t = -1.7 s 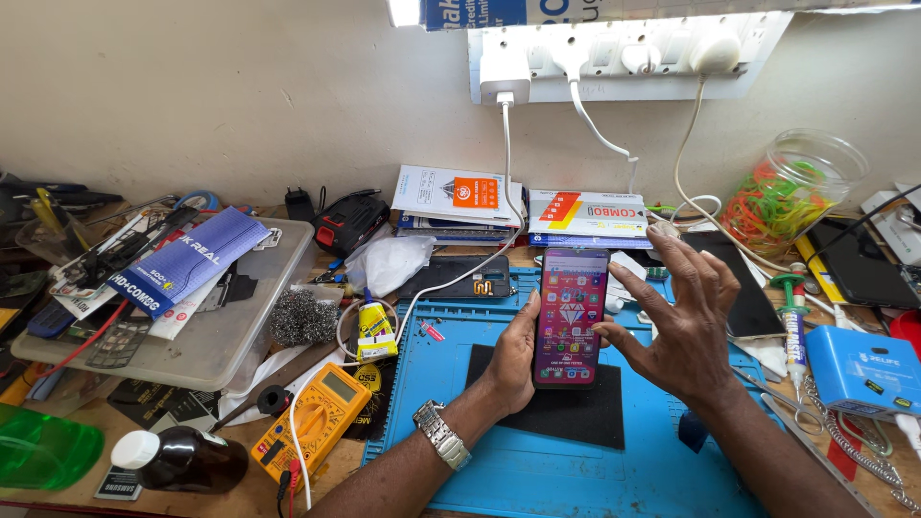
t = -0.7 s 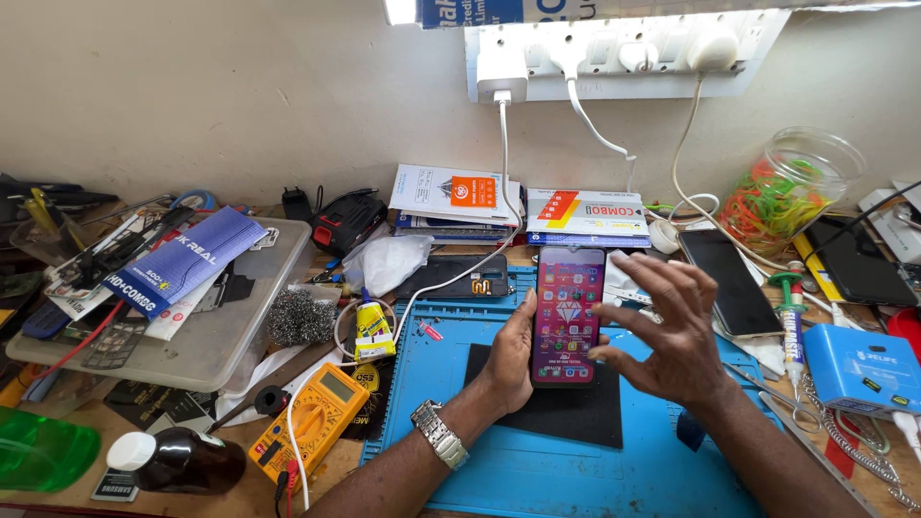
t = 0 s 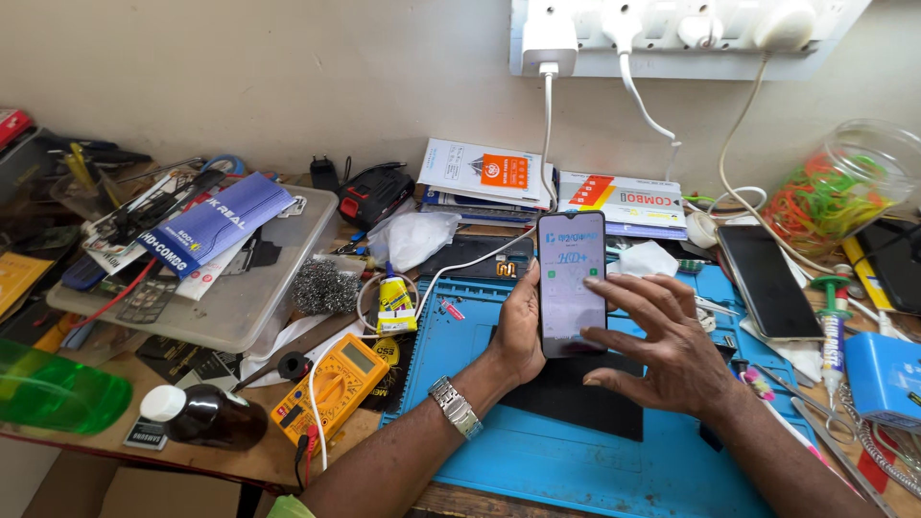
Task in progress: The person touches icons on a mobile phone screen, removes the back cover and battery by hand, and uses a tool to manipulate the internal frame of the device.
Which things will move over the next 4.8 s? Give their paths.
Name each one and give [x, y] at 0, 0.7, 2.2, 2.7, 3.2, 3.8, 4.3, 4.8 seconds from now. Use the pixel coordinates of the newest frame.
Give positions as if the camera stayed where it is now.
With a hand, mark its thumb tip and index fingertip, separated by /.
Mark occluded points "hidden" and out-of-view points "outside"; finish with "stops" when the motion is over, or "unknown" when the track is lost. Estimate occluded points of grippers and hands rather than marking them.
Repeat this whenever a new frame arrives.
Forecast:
smartphone body: [571, 285] [572, 284] [577, 283] [566, 277] [585, 289] [592, 297] [592, 300] [589, 312]
left hand: [530, 261]/[580, 258] [533, 262]/[583, 260] [533, 262]/[580, 260] [525, 254]/[587, 253] [541, 269]/[591, 267] [550, 272]/[597, 268] [549, 273]/[598, 272] [547, 284]/[590, 285]
right hand: [583, 389]/[580, 335] [579, 384]/[574, 329] [567, 396]/[556, 334] [593, 373]/[590, 316] [568, 381]/[564, 312] [571, 371]/[574, 303] [582, 376]/[571, 303] [600, 378]/[568, 309]

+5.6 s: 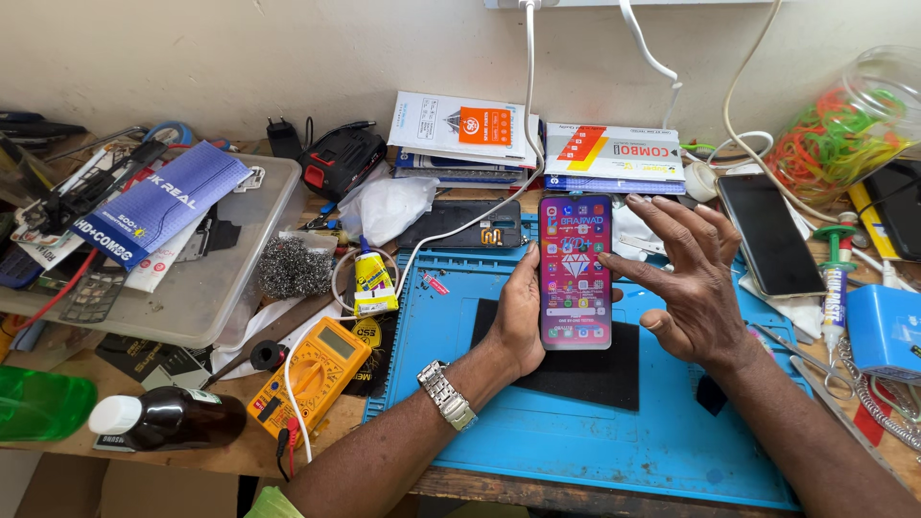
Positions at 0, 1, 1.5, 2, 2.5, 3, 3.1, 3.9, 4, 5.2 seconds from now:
smartphone body: [576, 272] [588, 282] [588, 283] [581, 275] [580, 274] [593, 283] [591, 284] [579, 272] [571, 263] [576, 258]
left hand: [534, 243]/[596, 245] [547, 252]/[592, 256] [545, 252]/[590, 254] [540, 245]/[604, 250] [540, 242]/[603, 249] [551, 249]/[602, 259] [552, 251]/[599, 259] [534, 237]/[605, 246] [525, 233]/[592, 237] [519, 234]/[594, 236]
right hand: [641, 323]/[601, 258] [599, 335]/[568, 256] [598, 334]/[567, 256] [642, 303]/[611, 238] [638, 303]/[610, 236] [609, 322]/[583, 245] [600, 328]/[576, 247] [668, 285]/[643, 213] [646, 266]/[648, 206] [607, 268]/[617, 222]

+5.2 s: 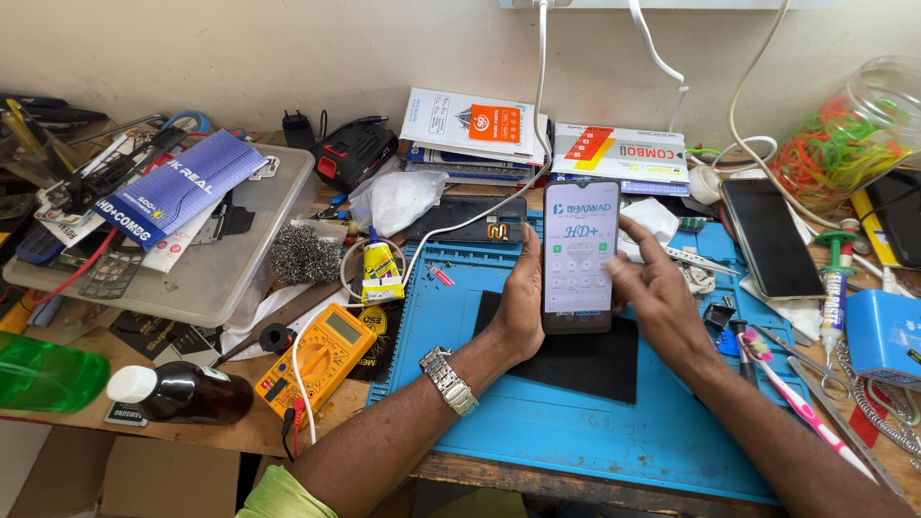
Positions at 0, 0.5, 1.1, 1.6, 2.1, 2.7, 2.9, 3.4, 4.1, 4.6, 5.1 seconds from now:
smartphone body: [580, 256] [571, 249] [574, 253] [568, 248] [556, 258] [548, 292] [546, 295] [547, 296] [546, 281] [576, 254] [563, 293]
left hand: [526, 231]/[599, 236] [515, 222]/[589, 221] [520, 223]/[597, 231] [517, 219]/[588, 221] [565, 233]/[563, 230] [560, 271]/[556, 258] [558, 276]/[555, 262] [560, 277]/[555, 265] [546, 246]/[545, 242] [554, 248]/[512, 200] [513, 239]/[601, 254]
right hand: [611, 268]/[622, 224] [593, 298]/[612, 216] [619, 267]/[615, 217] [609, 281]/[616, 214] [583, 302]/[609, 215] [584, 298]/[574, 296] [580, 298]/[569, 298] [582, 300]/[571, 304] [579, 298]/[569, 284] [597, 282]/[599, 258] [611, 282]/[607, 254]

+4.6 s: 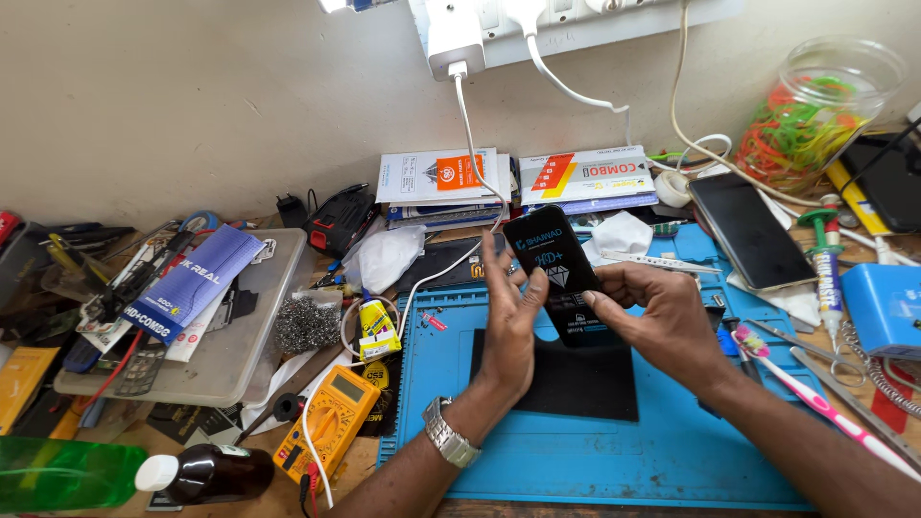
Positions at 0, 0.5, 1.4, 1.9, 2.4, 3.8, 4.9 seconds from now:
smartphone body: [561, 276] [556, 317] [573, 325] [545, 305] [541, 303] [551, 306] [591, 331]
white phone battery with yellow edge: hidden [557, 331] [574, 342] [545, 321] [542, 318] [701, 239] [663, 253]
left hand: [536, 275]/[492, 236] [498, 273]/[586, 272] [533, 277]/[604, 289] [487, 269]/[573, 270] [488, 271]/[563, 271] [496, 264]/[579, 264] [547, 283]/[608, 292]
right hand: [588, 301]/[587, 276] [597, 299]/[588, 272] [604, 310]/[579, 269] [573, 332]/[572, 299] [580, 316]/[590, 292] [705, 235]/[700, 203] [583, 309]/[574, 276]

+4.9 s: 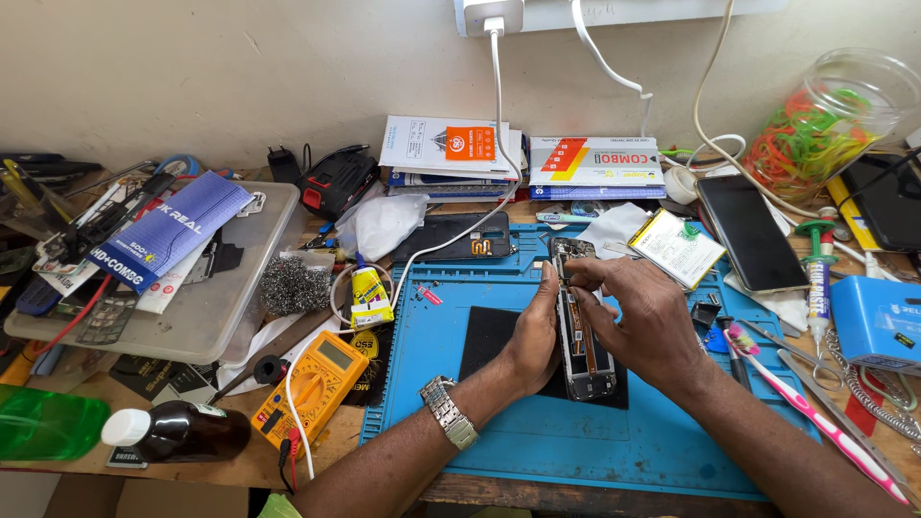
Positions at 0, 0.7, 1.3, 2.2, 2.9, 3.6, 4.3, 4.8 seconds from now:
smartphone body: [581, 319] [572, 303] [542, 272] [701, 159] [806, 107] [704, 134] [550, 260] [570, 267]
phone display panel with orange flex cable: hidden hidden hidden [560, 295] [571, 174] [583, 162] [592, 167] [592, 167]
left hand: [544, 268]/[602, 283] [528, 255]/[594, 269] [483, 250]/[549, 230] [522, 246]/[572, 233] [530, 141]/[539, 135] [559, 151]/[542, 139] [482, 235]/[554, 214] [530, 236]/[527, 212]
right hand: [578, 297]/[574, 263] [589, 310]/[581, 265] [539, 350]/[571, 250] [657, 249]/[711, 188] [706, 203]/[819, 150] [719, 209]/[692, 153] [560, 335]/[577, 241] [619, 294]/[598, 264]

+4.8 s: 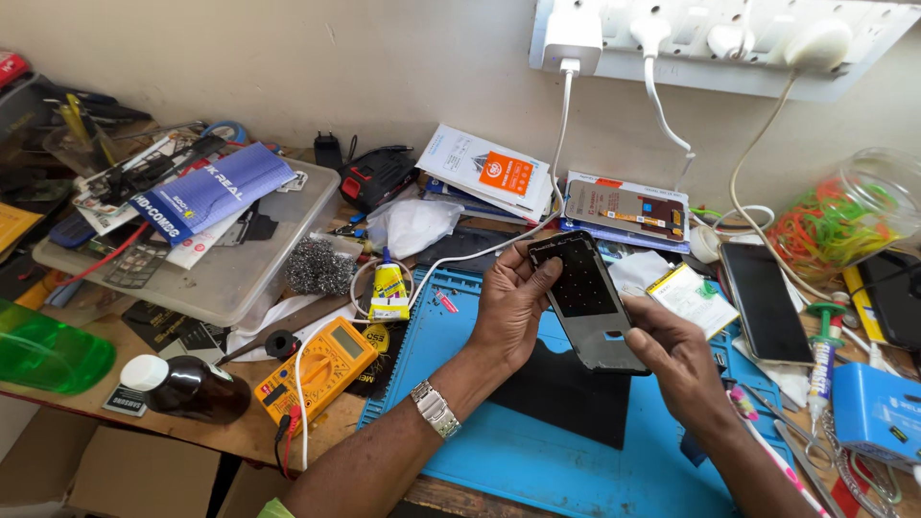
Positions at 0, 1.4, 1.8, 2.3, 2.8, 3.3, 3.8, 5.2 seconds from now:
smartphone body: [587, 302] [655, 293] [630, 298] [619, 368] [613, 380] [612, 390] [606, 396] [590, 371]
left hand: [556, 264]/[556, 241] [595, 316]/[591, 307] [580, 291]/[578, 281] [592, 315]/[601, 302] [594, 328]/[606, 315] [597, 334]/[610, 321] [597, 336]/[610, 321] [576, 312]/[590, 295]
right hand: [629, 337]/[612, 305] [626, 313]/[657, 275] [739, 274]/[749, 243] [633, 333]/[628, 319] [621, 343]/[619, 343] [619, 347]/[615, 348] [621, 350]/[615, 356] [625, 364]/[606, 332]

